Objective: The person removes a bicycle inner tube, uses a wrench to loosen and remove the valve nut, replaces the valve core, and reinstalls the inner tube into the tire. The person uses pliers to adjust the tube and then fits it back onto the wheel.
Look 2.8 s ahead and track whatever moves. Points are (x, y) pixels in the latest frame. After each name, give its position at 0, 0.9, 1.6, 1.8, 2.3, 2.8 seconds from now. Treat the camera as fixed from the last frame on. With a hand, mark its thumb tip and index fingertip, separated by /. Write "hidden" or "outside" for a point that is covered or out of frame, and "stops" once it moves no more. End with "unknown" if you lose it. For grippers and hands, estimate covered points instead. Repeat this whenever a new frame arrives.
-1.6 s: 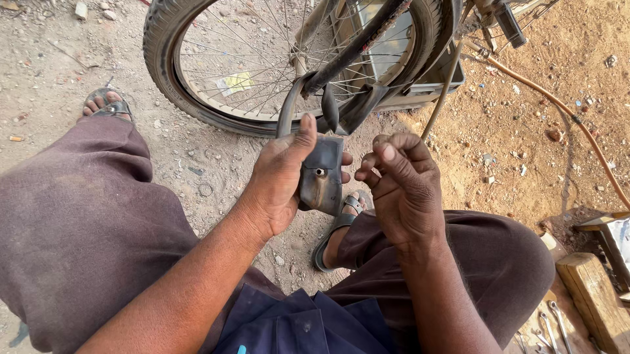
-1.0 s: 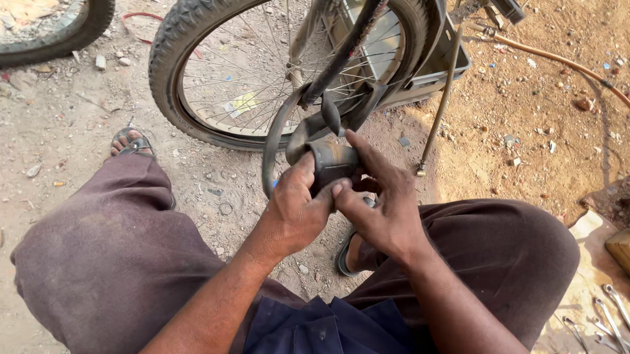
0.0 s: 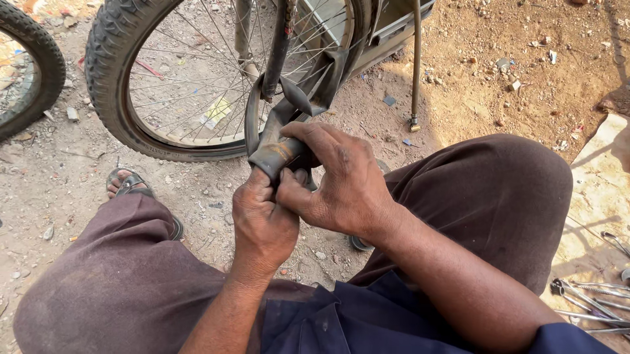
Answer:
left hand: (294, 173)/(298, 152) (316, 188)/(304, 140) (310, 174)/(299, 133) (308, 176)/(295, 136) (293, 192)/(287, 153) (298, 191)/(292, 157)
right hand: (294, 174)/(291, 130) (307, 136)/(300, 143) (290, 179)/(283, 140) (285, 180)/(277, 135) (295, 191)/(285, 120) (313, 179)/(302, 125)

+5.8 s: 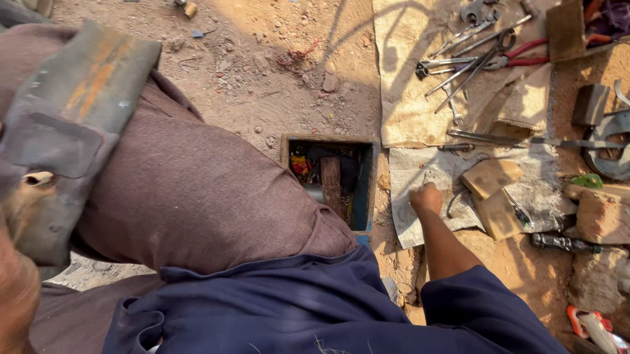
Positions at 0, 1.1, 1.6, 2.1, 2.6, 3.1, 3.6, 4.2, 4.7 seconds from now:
black rubber inner tube: (69, 138) outside outside outside outside outside outside outside outside
small open-end wrench: (424, 178) (186, 154) (117, 143) (103, 143) (141, 145) (141, 158) (119, 155) (141, 162) (176, 140)
left hand: (111, 238)/(27, 170) (74, 233)/(43, 231) (58, 233)/(15, 227) (53, 221)/(14, 218) (51, 223)/(19, 220) (39, 218)/(15, 218) (41, 222)/(22, 221) (45, 220)/(28, 220) (50, 213)/(29, 213)
right hand: (412, 184)/(423, 183) (200, 166)/(205, 149) (108, 152)/(164, 168) (108, 170)/(163, 172) (167, 162)/(207, 166) (150, 169)/(191, 193) (113, 181)/(176, 190) (150, 174)/(199, 197) (188, 170)/(235, 175)

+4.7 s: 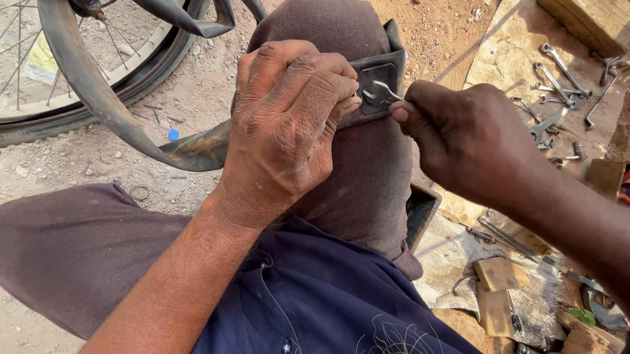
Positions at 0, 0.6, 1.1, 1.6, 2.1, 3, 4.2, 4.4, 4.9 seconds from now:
black rubber inner tube: (200, 150) (198, 158) (194, 153) (187, 158) (186, 158) (186, 157) (186, 162) (180, 160) (184, 149)
small open-end wrench: (390, 96) (377, 100) (384, 115) (389, 120) (392, 101) (396, 109) (373, 114) (378, 114) (404, 112)
left hand: (351, 106)/(344, 100) (351, 100)/(343, 90) (355, 106)/(348, 95) (345, 111)/(340, 94) (351, 107)/(342, 91) (349, 104)/(345, 93) (334, 108)/(337, 94) (333, 105)/(335, 94) (335, 104)/(338, 88)
right hand: (397, 121)/(416, 141) (385, 116)/(408, 145) (393, 124)/(418, 134) (416, 126)/(402, 154) (396, 118)/(413, 137) (404, 123)/(426, 135) (379, 124)/(396, 147) (395, 124)/(403, 159) (409, 131)/(427, 152)

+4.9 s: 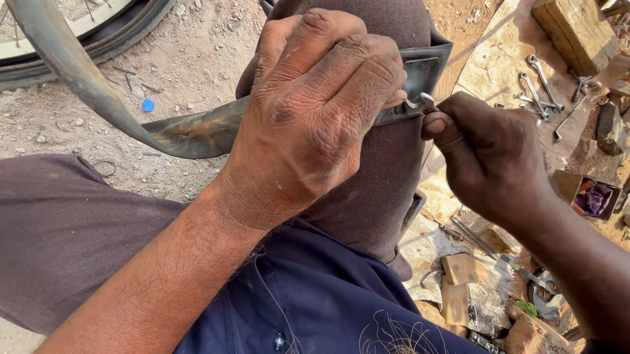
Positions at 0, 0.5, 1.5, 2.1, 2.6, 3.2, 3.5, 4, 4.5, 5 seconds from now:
black rubber inner tube: (200, 135) (196, 132) (229, 140) (228, 150) (218, 154) (206, 160) (186, 155) (171, 153) (163, 145) (171, 147)
small open-end wrench: (426, 105) (407, 109) (390, 94) (387, 78) (389, 79) (396, 69) (402, 69) (400, 67) (389, 76) (383, 71)
left hand: (380, 96)/(390, 78) (367, 84)/(382, 71) (384, 94)/(381, 85) (371, 118)/(388, 71) (371, 128)/(394, 61) (371, 128)/(389, 55) (369, 126)/(386, 51) (366, 126)/(383, 48) (364, 124)/(385, 37) (366, 121)/(385, 30)
right hand: (432, 127)/(443, 149) (405, 123)/(414, 160) (394, 101)/(400, 117) (390, 104)/(409, 108) (416, 94)/(421, 103) (408, 89)/(416, 123) (414, 83)/(418, 119) (399, 81)/(406, 128) (398, 88)/(418, 108) (396, 96)/(409, 136)

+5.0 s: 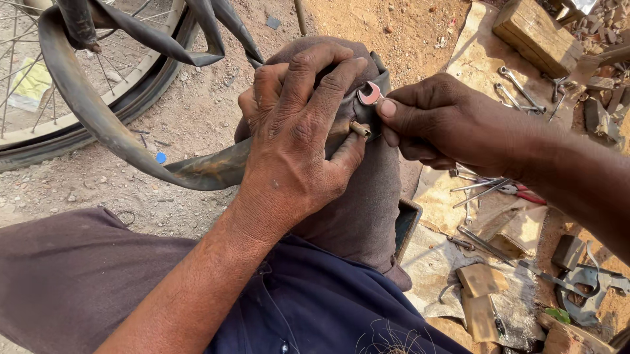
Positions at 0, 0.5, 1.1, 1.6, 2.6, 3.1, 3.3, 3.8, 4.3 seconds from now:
black rubber inner tube: (212, 170) (221, 168) (241, 169) (235, 171) (347, 132) (345, 133) (344, 124) (347, 118) (343, 118)
small open-end wrench: (375, 97) (382, 94) (400, 103) (397, 111) (428, 118) (391, 119) (389, 110) (395, 130) (418, 128)
left hand: (362, 139)/(366, 70) (367, 135)/(370, 65) (379, 139)/(377, 69) (383, 150)/(373, 73) (383, 145)/(366, 121) (374, 141)/(363, 105) (370, 143)/(365, 92) (370, 136)/(368, 88) (365, 134)/(359, 91)
right hand: (388, 116)/(404, 148) (385, 108)/(401, 116) (378, 118)/(401, 137) (391, 124)/(408, 146) (395, 134)/(410, 142) (391, 134)/(406, 146) (386, 132)/(404, 146) (375, 141)/(387, 153) (377, 135)/(393, 148)

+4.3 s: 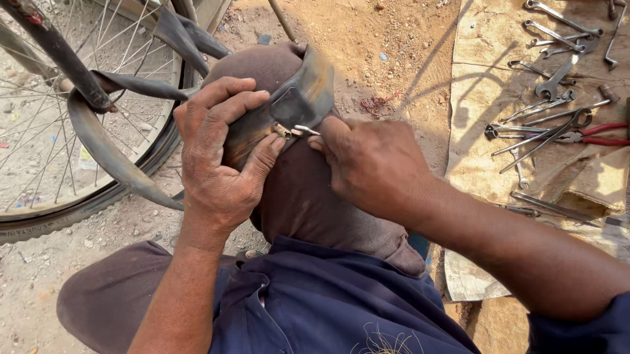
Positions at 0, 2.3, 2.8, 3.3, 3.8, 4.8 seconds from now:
black rubber inner tube: (254, 130) hidden hidden (285, 61) (286, 128) (268, 134)
small open-end wrench: (308, 132) (457, 192) (457, 192) (457, 192) hidden hidden
round metal valve washer: hidden hidden hidden hidden (353, 190) (283, 137)
flat dark brown block: hidden (386, 191) (364, 181) (371, 190) hidden hidden
right hand: (315, 135)/(339, 143) (380, 177)/(393, 166) (346, 197)/(364, 186) (395, 190)/(394, 186) (372, 193)/(363, 175) (293, 132)/(299, 116)

